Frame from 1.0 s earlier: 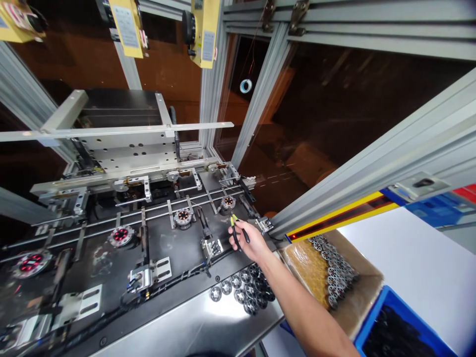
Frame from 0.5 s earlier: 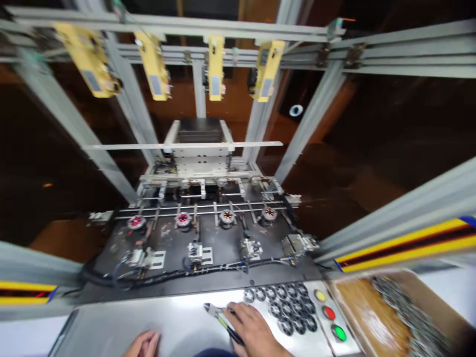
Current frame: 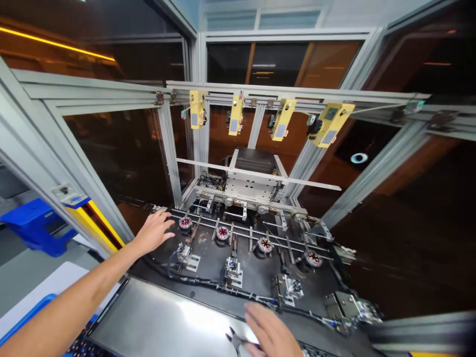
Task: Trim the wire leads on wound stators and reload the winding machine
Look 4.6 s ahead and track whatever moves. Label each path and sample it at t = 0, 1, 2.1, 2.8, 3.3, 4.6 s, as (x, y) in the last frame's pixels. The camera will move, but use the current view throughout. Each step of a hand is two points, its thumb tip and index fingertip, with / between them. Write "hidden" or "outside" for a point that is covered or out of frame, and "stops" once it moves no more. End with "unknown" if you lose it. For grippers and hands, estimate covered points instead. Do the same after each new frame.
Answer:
red wound stator: (185, 223) (184, 223) (157, 286) (172, 315) stops
red wound stator: (222, 233) (222, 233) (203, 304) (189, 317) stops
copper wound stator: (264, 245) (264, 245) (264, 245) (264, 245) (264, 242) (162, 311)
left hand: (174, 231)/(173, 225) (183, 229)/(185, 225) (158, 291)/(163, 289) (243, 256)/(245, 248) (262, 245)/(266, 241) (164, 326)/(167, 315)

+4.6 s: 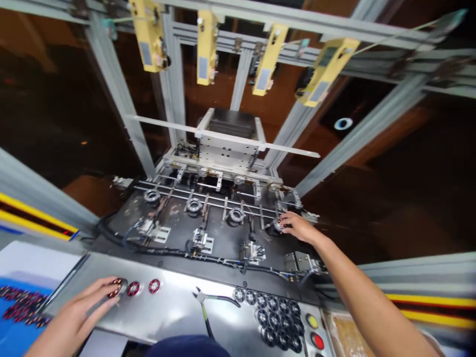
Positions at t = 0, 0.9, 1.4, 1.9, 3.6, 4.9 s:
green-and-black wire cutters: (203, 300) (203, 300) (196, 287) (183, 285) stops
copper wound stator: (115, 288) (126, 302) (130, 301) stops
copper wound stator: (282, 223) (145, 305) (148, 303) stops
black unwound stator core: (239, 295) (239, 295) (239, 295) (231, 304) (118, 286) (149, 196)
left hand: (115, 303)/(122, 290) (126, 315)/(124, 304) (137, 317)/(138, 304) (134, 324)/(136, 309) (105, 310)/(110, 289) (112, 289)/(106, 278)
right hand: (283, 230)/(278, 227) (148, 314)/(151, 310) (194, 336)/(201, 325) (230, 318)/(232, 301) (118, 283)/(120, 291) (145, 198)/(151, 198)

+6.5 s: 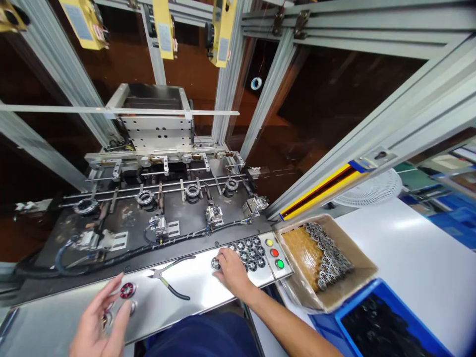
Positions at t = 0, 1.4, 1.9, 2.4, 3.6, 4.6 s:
black unwound stator core: (216, 263) (94, 324) (140, 197) (141, 199) (145, 197) (145, 197)
right hand: (215, 269)/(216, 261) (105, 335)/(115, 334) (142, 199)/(143, 202) (136, 203)/(140, 201) (172, 204)/(169, 195) (197, 293)/(196, 286)

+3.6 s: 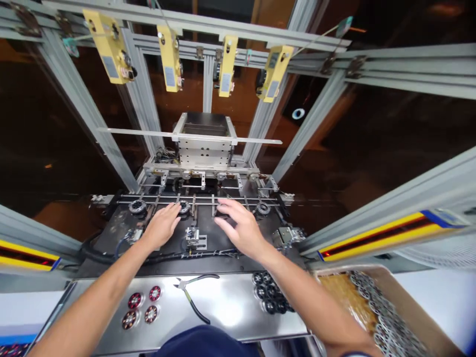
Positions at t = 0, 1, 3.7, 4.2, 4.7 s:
black unwound stator core: hidden (227, 307) (226, 205) (233, 205) hidden
left hand: (179, 220)/(181, 209) (203, 303)/(203, 283) unknown
right hand: (218, 219)/(216, 211) (225, 316)/(226, 309) (219, 205)/(222, 205) (278, 268)/(275, 255) (287, 324)/(282, 307)

